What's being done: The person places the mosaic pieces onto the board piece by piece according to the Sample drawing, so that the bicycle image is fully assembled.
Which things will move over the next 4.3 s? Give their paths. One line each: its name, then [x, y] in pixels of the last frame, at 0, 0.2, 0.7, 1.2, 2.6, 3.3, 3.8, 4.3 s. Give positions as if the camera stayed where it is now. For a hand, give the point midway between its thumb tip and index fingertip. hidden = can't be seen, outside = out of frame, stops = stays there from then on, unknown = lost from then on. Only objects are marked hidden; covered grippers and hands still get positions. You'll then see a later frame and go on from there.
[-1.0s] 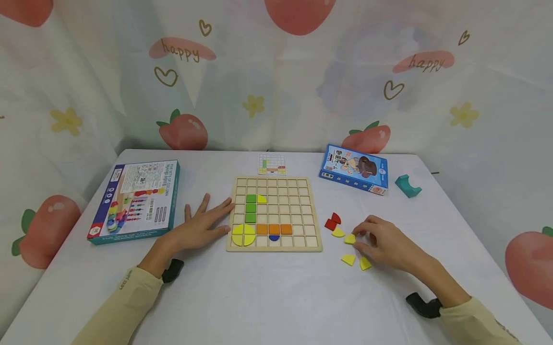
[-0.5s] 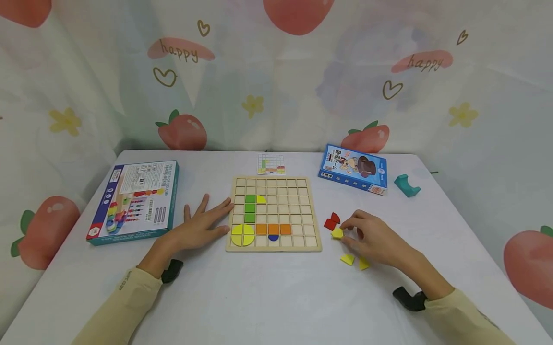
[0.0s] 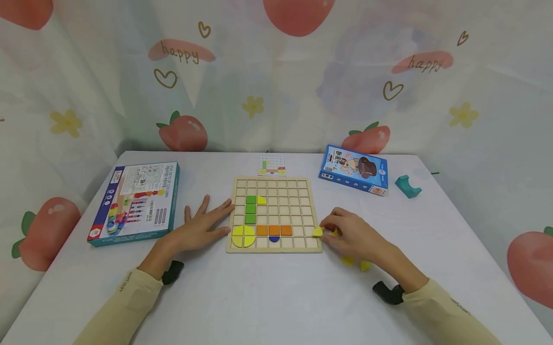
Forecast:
yellow quarter-circle tile: [318, 232] [312, 231] [300, 231] stops
right hand: [330, 233] [324, 233] [312, 233] [311, 233] [342, 233] [343, 236] [345, 239] [348, 240]

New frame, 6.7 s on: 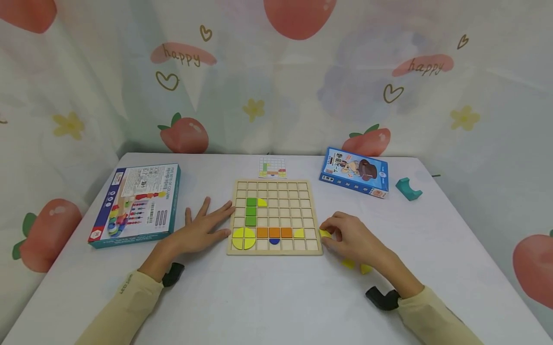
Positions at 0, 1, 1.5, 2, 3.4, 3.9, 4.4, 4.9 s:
yellow quarter-circle tile: [325, 234] [310, 233] stops
right hand: [330, 235] [316, 234] [316, 235] [327, 237] [355, 267] [353, 263] [350, 262] [348, 265]

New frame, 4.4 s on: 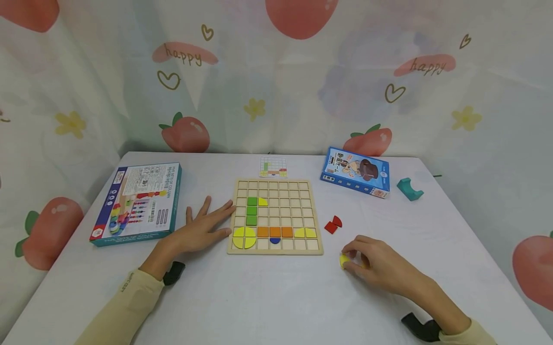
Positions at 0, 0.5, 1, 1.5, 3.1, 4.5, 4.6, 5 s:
yellow quarter-circle tile: [344, 260] [343, 261] [342, 261] [343, 261] [317, 247] [301, 242] stops
right hand: [350, 262] [349, 265] [350, 265] [353, 264] [328, 251] [313, 246] stops

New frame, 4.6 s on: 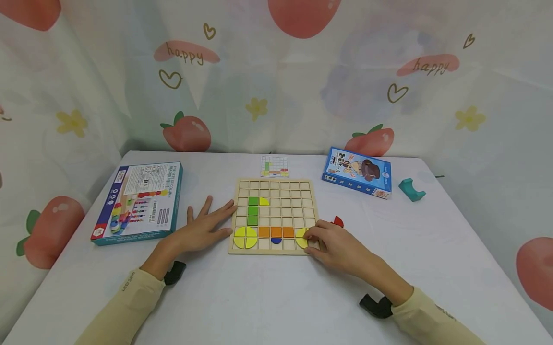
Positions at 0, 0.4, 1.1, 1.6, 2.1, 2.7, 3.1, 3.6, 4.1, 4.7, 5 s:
right hand: [314, 246] [315, 246] [338, 252] [359, 264] [369, 269] stops

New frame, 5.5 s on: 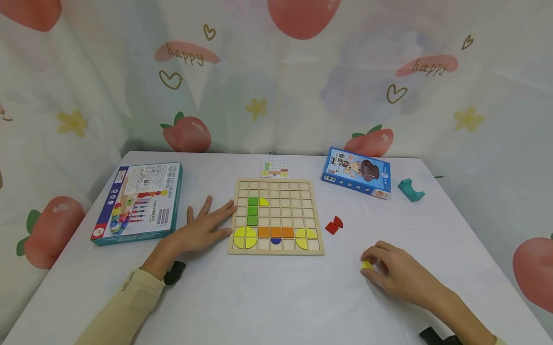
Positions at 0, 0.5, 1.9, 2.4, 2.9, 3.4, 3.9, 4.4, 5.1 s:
yellow quarter-circle tile: [366, 265] [367, 268] [362, 268] [359, 263] [348, 256] [333, 248] [322, 245] [315, 243] [313, 243]
right hand: [369, 269] [372, 269] [367, 269] [365, 266] [355, 259] [339, 251] [328, 248] [321, 246] [320, 246]

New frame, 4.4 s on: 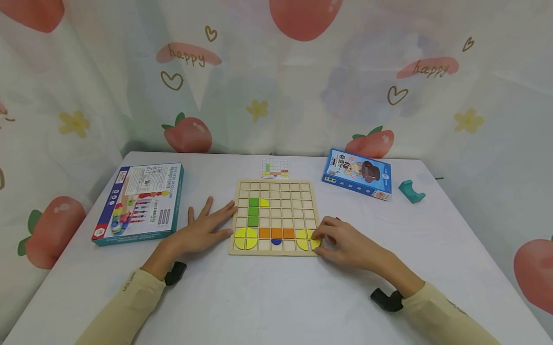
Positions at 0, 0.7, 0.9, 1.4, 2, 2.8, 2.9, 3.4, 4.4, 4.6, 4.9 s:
red square tile: hidden hidden hidden hidden [333, 230] [329, 229] [328, 230] [328, 230] [316, 224] [313, 223] [311, 223]
right hand: [322, 247] [321, 247] [321, 247] [326, 242] [341, 231] [340, 231] [340, 231] [341, 232] [329, 226] [325, 225] [324, 225]

